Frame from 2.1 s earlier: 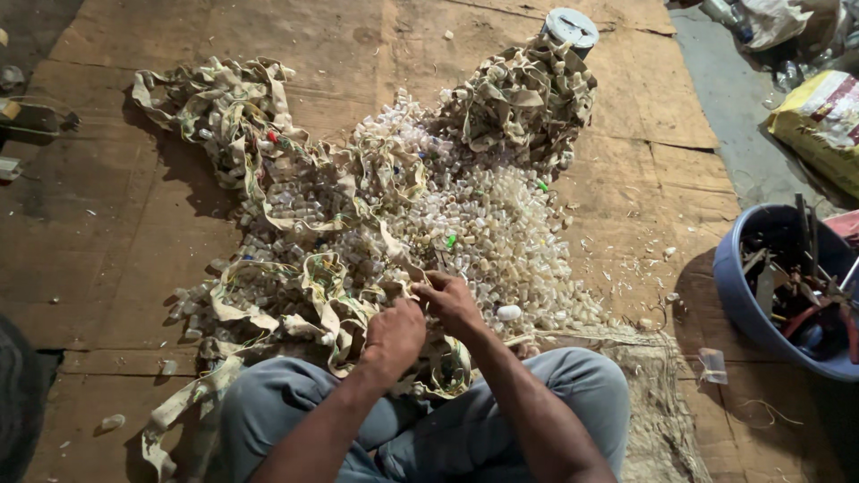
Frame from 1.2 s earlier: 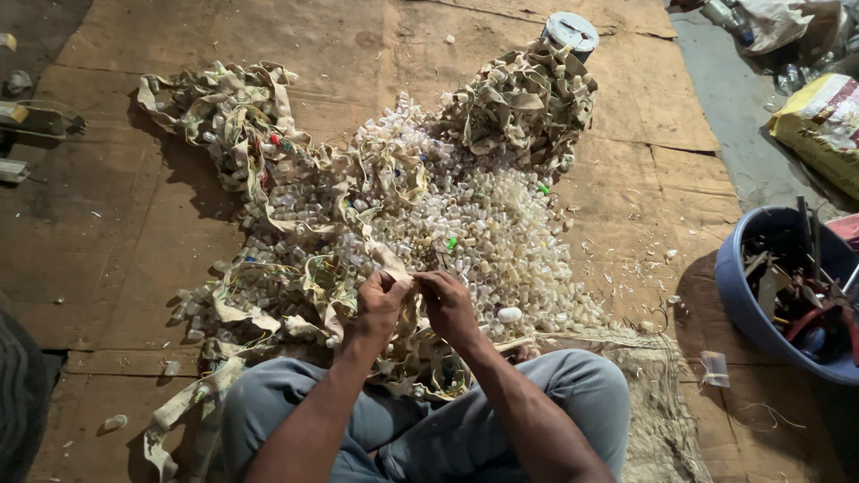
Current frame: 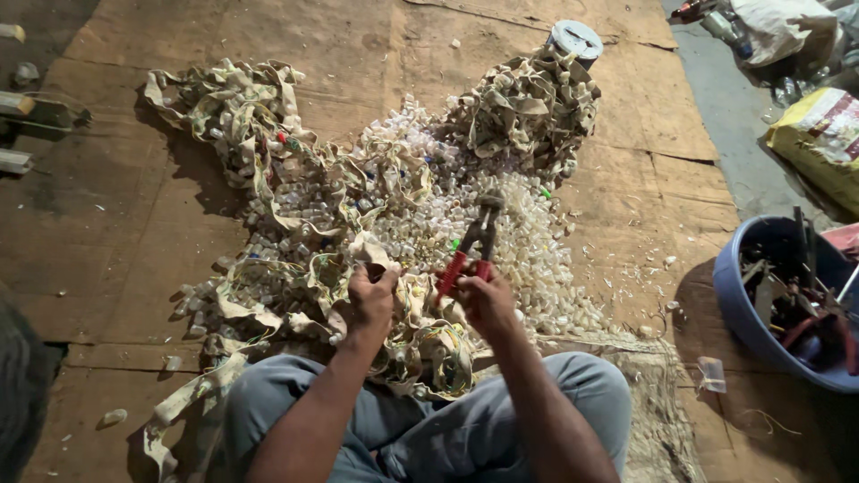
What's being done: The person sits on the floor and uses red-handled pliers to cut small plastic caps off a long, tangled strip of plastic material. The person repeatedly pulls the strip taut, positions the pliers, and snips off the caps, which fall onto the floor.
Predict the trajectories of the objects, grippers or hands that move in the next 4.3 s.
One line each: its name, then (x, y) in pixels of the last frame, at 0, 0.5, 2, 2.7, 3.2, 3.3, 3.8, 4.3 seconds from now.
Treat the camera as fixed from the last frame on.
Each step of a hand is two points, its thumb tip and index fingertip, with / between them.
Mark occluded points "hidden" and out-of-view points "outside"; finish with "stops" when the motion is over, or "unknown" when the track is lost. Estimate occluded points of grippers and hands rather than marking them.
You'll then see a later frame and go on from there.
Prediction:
red-handled pliers: (474, 248) (435, 281) (418, 294) (439, 283) (435, 291) (436, 297) (439, 288) (439, 288)
long tangled beige strip with caps: (373, 256) (346, 257) (360, 255) (347, 250) (375, 261) (381, 260) (401, 279) (401, 276)
left hand: (395, 270)/(390, 274) (362, 263)/(360, 271) (376, 260)/(373, 264) (358, 257)/(351, 251) (380, 279)/(385, 266) (384, 281)/(390, 267) (424, 321)/(428, 315) (412, 281)/(413, 287)
right hand: (462, 283)/(456, 265) (411, 325)/(422, 309) (443, 325)/(434, 318) (430, 295)/(434, 312) (434, 306)/(438, 311) (441, 303)/(443, 308) (432, 283)/(431, 274) (420, 292)/(419, 286)

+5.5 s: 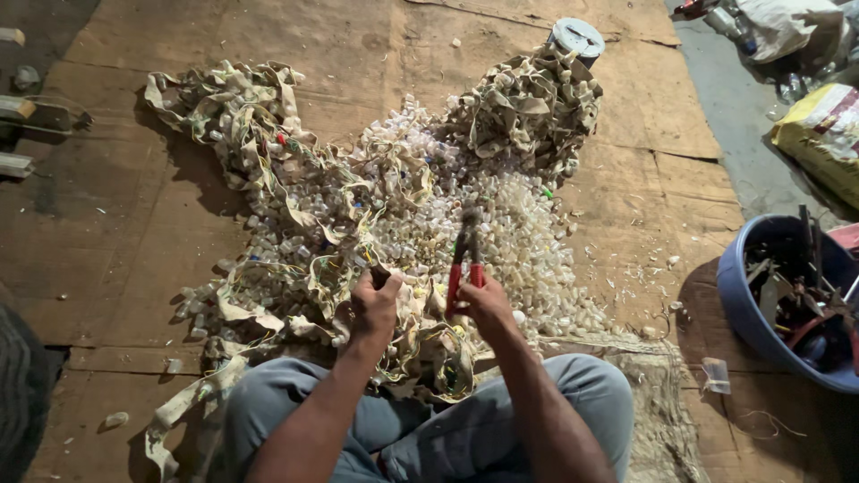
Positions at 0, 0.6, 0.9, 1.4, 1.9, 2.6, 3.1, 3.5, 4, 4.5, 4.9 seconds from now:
red-handled pliers: (466, 262) (430, 281) (465, 254) (418, 296) (422, 291) (418, 293) stops
long tangled beige strip with caps: (374, 260) (350, 263) (366, 253) (368, 252) (371, 251) (371, 251) (369, 249) (362, 249) stops
left hand: (397, 278)/(392, 286) (356, 264)/(360, 264) (379, 265)/(378, 270) (375, 263)/(371, 261) (386, 267)/(381, 268) (387, 265)/(386, 267) (387, 264)/(385, 266) (379, 267)/(370, 268) (381, 267)/(372, 270) (381, 266)/(371, 269) (369, 257)/(366, 262)
right hand: (456, 288)/(459, 284) (411, 325)/(413, 326) (457, 305)/(452, 282) (433, 337)/(432, 329) (436, 334)/(434, 329) (435, 334)/(430, 323) (427, 335)/(426, 323) (445, 329)/(431, 318) (443, 323)/(431, 316) (442, 305)/(433, 299) (427, 310)/(425, 309)

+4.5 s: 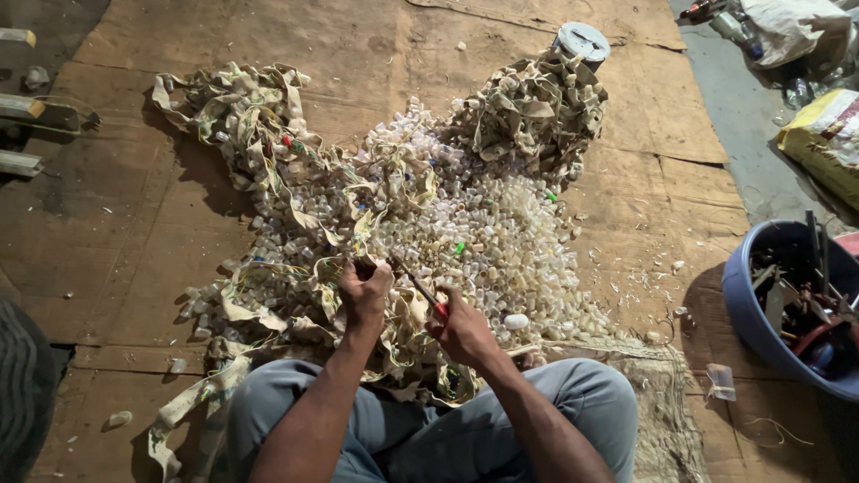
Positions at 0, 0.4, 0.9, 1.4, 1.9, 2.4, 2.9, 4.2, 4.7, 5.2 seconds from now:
red-handled pliers: (424, 295) (420, 296) (414, 291) (414, 293) (416, 294) (417, 294) (417, 300) (438, 283) (429, 292) (467, 274)
long tangled beige strip with caps: (368, 248) (363, 247) (362, 246) (363, 248) (361, 246) (366, 244) (368, 244) (372, 263) (354, 264) (343, 258)
left hand: (385, 268)/(376, 271) (373, 258)/(371, 264) (381, 263)/(370, 263) (381, 259)/(371, 266) (380, 259)/(370, 263) (381, 270)/(375, 274) (381, 279)/(377, 272) (400, 280)/(397, 270) (374, 275)/(373, 264) (351, 261)/(363, 262)
right hand: (445, 307)/(436, 301) (430, 312)/(429, 311) (421, 319)/(423, 313) (427, 318)/(424, 317) (431, 311)/(427, 319) (439, 338)/(439, 320) (441, 341)/(434, 316) (426, 288)/(417, 307) (416, 290)/(406, 302) (449, 296)/(445, 292)

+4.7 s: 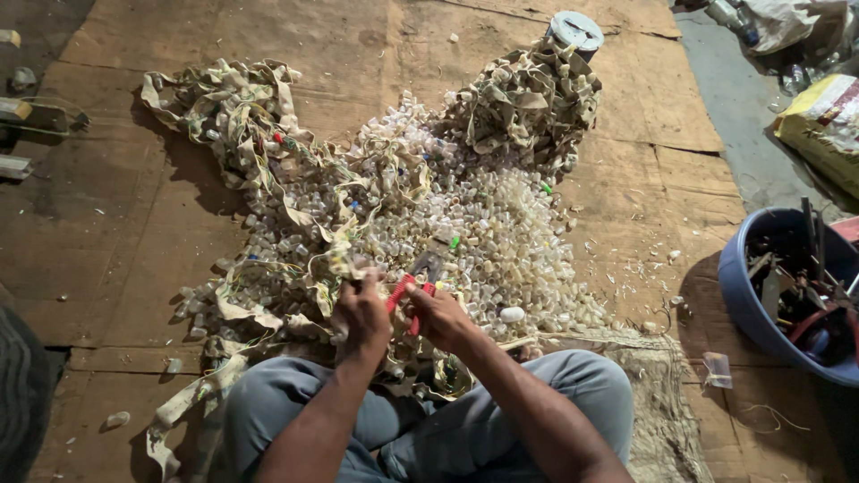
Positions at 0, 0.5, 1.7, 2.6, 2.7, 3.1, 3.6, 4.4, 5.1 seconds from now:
red-handled pliers: (417, 286) (457, 268) (462, 304) (462, 304) (462, 304) (450, 298) (457, 258) (400, 296) (403, 294)
long tangled beige strip with caps: (348, 260) (336, 255) (412, 270) (398, 261) (399, 262) (389, 257) (377, 250) (362, 237) (366, 237)
left hand: (368, 271)/(367, 260) (345, 258)/(357, 259) (413, 285)/(418, 280) (411, 280)/(391, 260) (412, 280)/(393, 260) (407, 276)/(387, 258) (393, 265)/(380, 253) (371, 252)/(361, 236) (375, 255)/(362, 238)
right hand: (410, 286)/(400, 297) (443, 290)/(440, 286) (410, 280)/(410, 273) (424, 268)/(423, 284) (428, 263)/(426, 282) (437, 305)/(464, 315) (465, 303)/(457, 274) (423, 338)/(415, 322) (405, 333)/(412, 317)

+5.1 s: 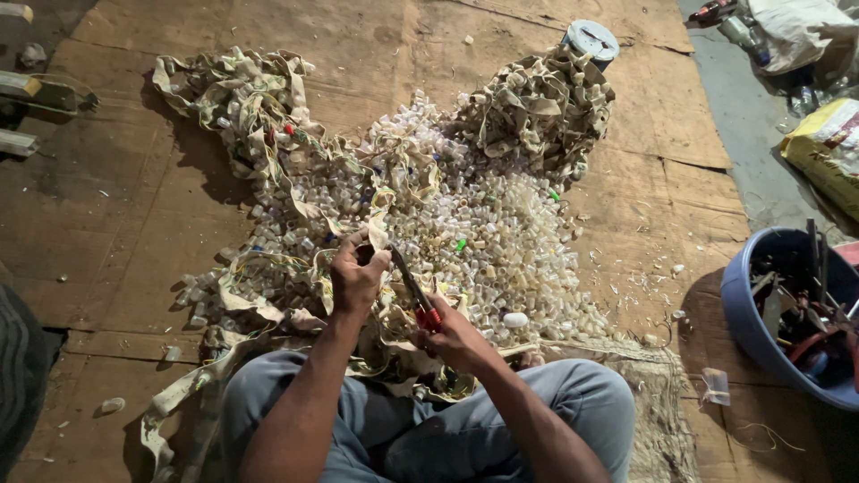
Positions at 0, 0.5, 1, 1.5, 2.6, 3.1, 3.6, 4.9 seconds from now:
red-handled pliers: (416, 294) (408, 289) (438, 277) (442, 296) (448, 297) (461, 278) (438, 267) (472, 249)
long tangled beige strip with caps: (377, 233) (366, 229) (369, 236) (387, 243) (404, 259) (382, 248) (374, 252) (364, 245)
left hand: (386, 253)/(373, 234) (372, 241)/(363, 226) (369, 256)/(366, 241) (386, 255)/(390, 252) (421, 276)/(421, 267) (402, 267)/(397, 254) (387, 261)/(382, 246) (375, 255)/(359, 234)
right hand: (412, 332)/(419, 317) (403, 318)/(416, 332) (429, 301)/(430, 311) (444, 289)/(457, 280) (448, 268)/(446, 255) (456, 292)/(459, 298) (421, 295)/(420, 293) (455, 298)/(458, 276)

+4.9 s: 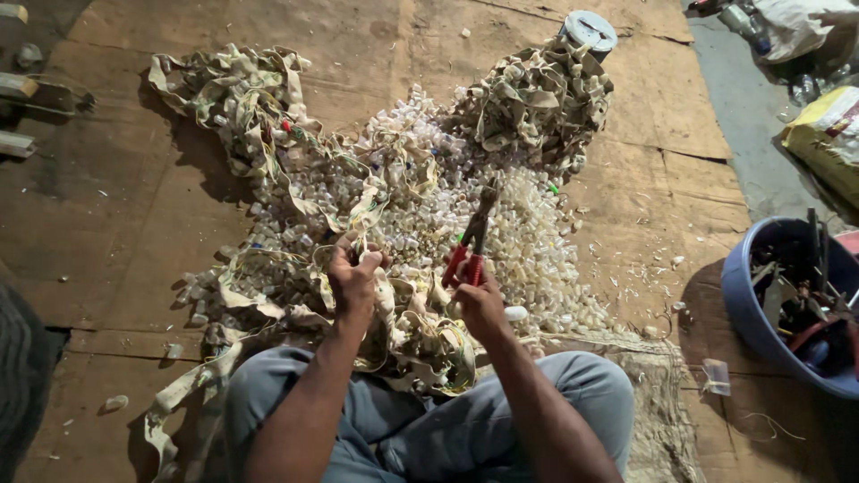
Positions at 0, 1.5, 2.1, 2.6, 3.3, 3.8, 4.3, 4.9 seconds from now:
red-handled pliers: (472, 244) (422, 290) (444, 271) (454, 260) (449, 305) (449, 305) (445, 299) (449, 270)
long tangled beige strip with caps: (365, 241) (366, 229) (377, 245) (384, 253) (429, 260) (420, 264) (390, 255) (386, 260)
left hand: (376, 251)/(360, 230) (377, 251)/(356, 228) (372, 261)/(377, 243) (385, 268)/(388, 262) (423, 275)/(433, 278) (426, 279)/(415, 270) (408, 270)/(398, 258) (401, 269)/(388, 264)
right hand: (456, 293)/(459, 272) (432, 312)/(428, 316) (438, 299)/(438, 299) (448, 296)/(443, 279) (450, 272)/(446, 261) (445, 281)/(440, 278) (444, 302)/(466, 309) (442, 272)/(438, 288)

